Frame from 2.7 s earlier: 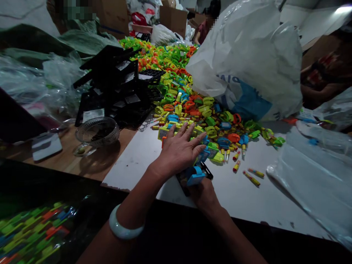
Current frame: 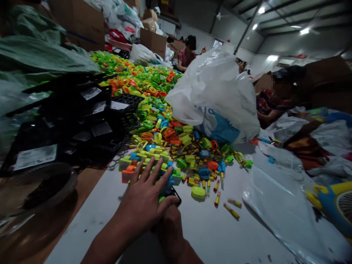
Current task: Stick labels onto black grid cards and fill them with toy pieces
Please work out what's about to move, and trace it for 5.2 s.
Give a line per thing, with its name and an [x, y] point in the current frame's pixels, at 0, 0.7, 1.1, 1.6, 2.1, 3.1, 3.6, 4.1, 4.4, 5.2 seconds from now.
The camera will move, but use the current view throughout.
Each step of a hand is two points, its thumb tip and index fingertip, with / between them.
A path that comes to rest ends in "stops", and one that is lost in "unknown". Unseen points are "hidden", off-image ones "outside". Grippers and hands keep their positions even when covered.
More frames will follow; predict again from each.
blue toy piece: hidden hidden [214, 178] [175, 200] [171, 203] [171, 202] [171, 202] [171, 202] [171, 202] hidden
green toy piece: hidden hidden hidden hidden hidden [228, 148] [202, 185] [184, 189] [176, 192] hidden
left hand: [175, 197]/[174, 168] [182, 189]/[178, 164] [178, 185]/[179, 166] [178, 185]/[178, 167] [179, 185]/[178, 165] [176, 185]/[180, 162] [179, 186]/[180, 166] [177, 185]/[179, 167] [176, 185]/[179, 168] [188, 180]/[192, 165]
right hand: [155, 208]/[150, 209] [213, 158]/[210, 157] [203, 185]/[203, 180] [170, 207]/[167, 200] [170, 205]/[164, 205] [223, 151]/[226, 154] [193, 191]/[192, 190] [176, 198]/[175, 192] [174, 198]/[169, 195] [246, 153]/[246, 158]

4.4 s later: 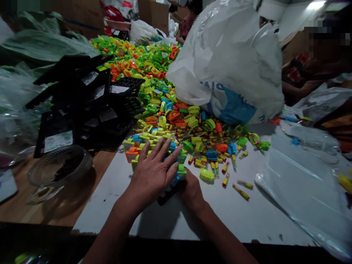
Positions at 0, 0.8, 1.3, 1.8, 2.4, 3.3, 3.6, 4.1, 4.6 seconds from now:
green toy piece: hidden hidden [226, 145] [222, 149] [194, 158] [191, 157] hidden hidden hidden
blue toy piece: [232, 149] [232, 149] [232, 149] [232, 149] [232, 149] [237, 145] [202, 182] [173, 198] [168, 199]
left hand: [178, 164]/[181, 148] [191, 159]/[196, 145] [192, 161]/[193, 147] [189, 163]/[192, 149] [187, 161]/[192, 147] [188, 157]/[189, 141] [182, 168]/[185, 151] [181, 167]/[184, 151] [184, 171]/[184, 151]
right hand: [179, 177]/[174, 174] [261, 133]/[261, 138] [231, 153]/[230, 144] [215, 159]/[215, 158] [185, 169]/[182, 165] [236, 153]/[240, 158] [188, 187]/[189, 183] [173, 198]/[165, 194] [171, 199]/[163, 198]

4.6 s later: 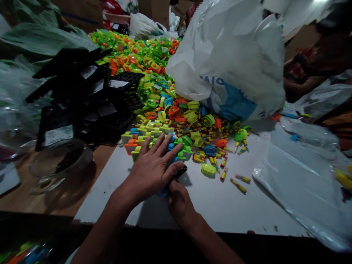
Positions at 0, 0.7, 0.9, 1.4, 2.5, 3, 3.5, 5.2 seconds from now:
blue toy piece: [164, 192] [146, 170] stops
yellow toy piece: hidden [258, 133] [249, 145] [178, 179] hidden hidden hidden hidden
orange toy piece: hidden [218, 123] [218, 123] [218, 123] [218, 123] [218, 123] [219, 121] [185, 171]
left hand: [180, 164]/[181, 145] [181, 159]/[180, 142] [191, 169]/[189, 148] [186, 162]/[188, 146] [187, 165]/[186, 146] [185, 162]/[186, 145] stops
right hand: [167, 193]/[160, 192] [253, 144]/[253, 146] [235, 154]/[235, 152] [176, 185]/[173, 187] [175, 185]/[166, 184] [224, 146]/[216, 141] [217, 129]/[218, 128] [179, 181]/[174, 175]

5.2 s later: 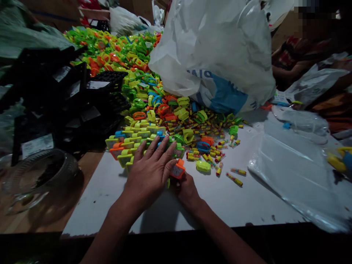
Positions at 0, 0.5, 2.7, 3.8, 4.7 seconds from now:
orange toy piece: [177, 171] [173, 178] hidden hidden hidden
clear plastic bag: [291, 172] [291, 172] [291, 172] [291, 172] [299, 168]
left hand: [175, 162]/[177, 143] [178, 162]/[181, 145] [187, 159]/[191, 145] [186, 159]/[189, 144] [201, 173]/[204, 158]
right hand: [174, 181]/[168, 175] [174, 179]/[168, 180] [174, 168]/[167, 170] [182, 163]/[179, 160] [271, 170]/[274, 169]

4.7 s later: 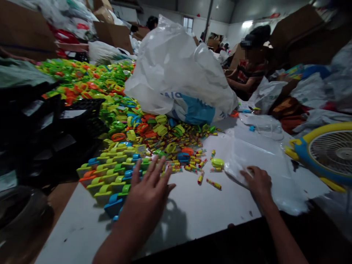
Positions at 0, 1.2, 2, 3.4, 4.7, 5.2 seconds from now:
black grid card: [122, 185] [122, 185] [122, 185] [122, 185] [145, 250] outside
clear plastic bag: [261, 165] [211, 178] [138, 194] [37, 108] [75, 221] outside
left hand: [174, 184]/[177, 171] [219, 203]/[208, 206] [143, 193]/[149, 192] [55, 155]/[53, 148] [102, 248]/[108, 241] outside
right hand: [244, 170]/[247, 169] [216, 190]/[217, 190] [180, 186]/[186, 161] [115, 100]/[107, 88] unknown

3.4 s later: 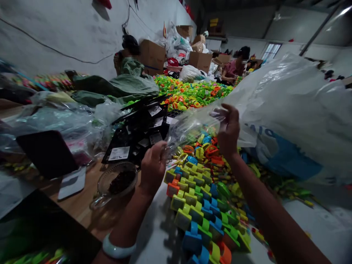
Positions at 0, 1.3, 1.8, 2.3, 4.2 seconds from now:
black grid card: [201, 216] outside outside outside hidden
clear plastic bag: [195, 126] [181, 212] [192, 257] [193, 247] outside
left hand: [166, 153]/[167, 147] [166, 263]/[168, 257] outside outside unknown

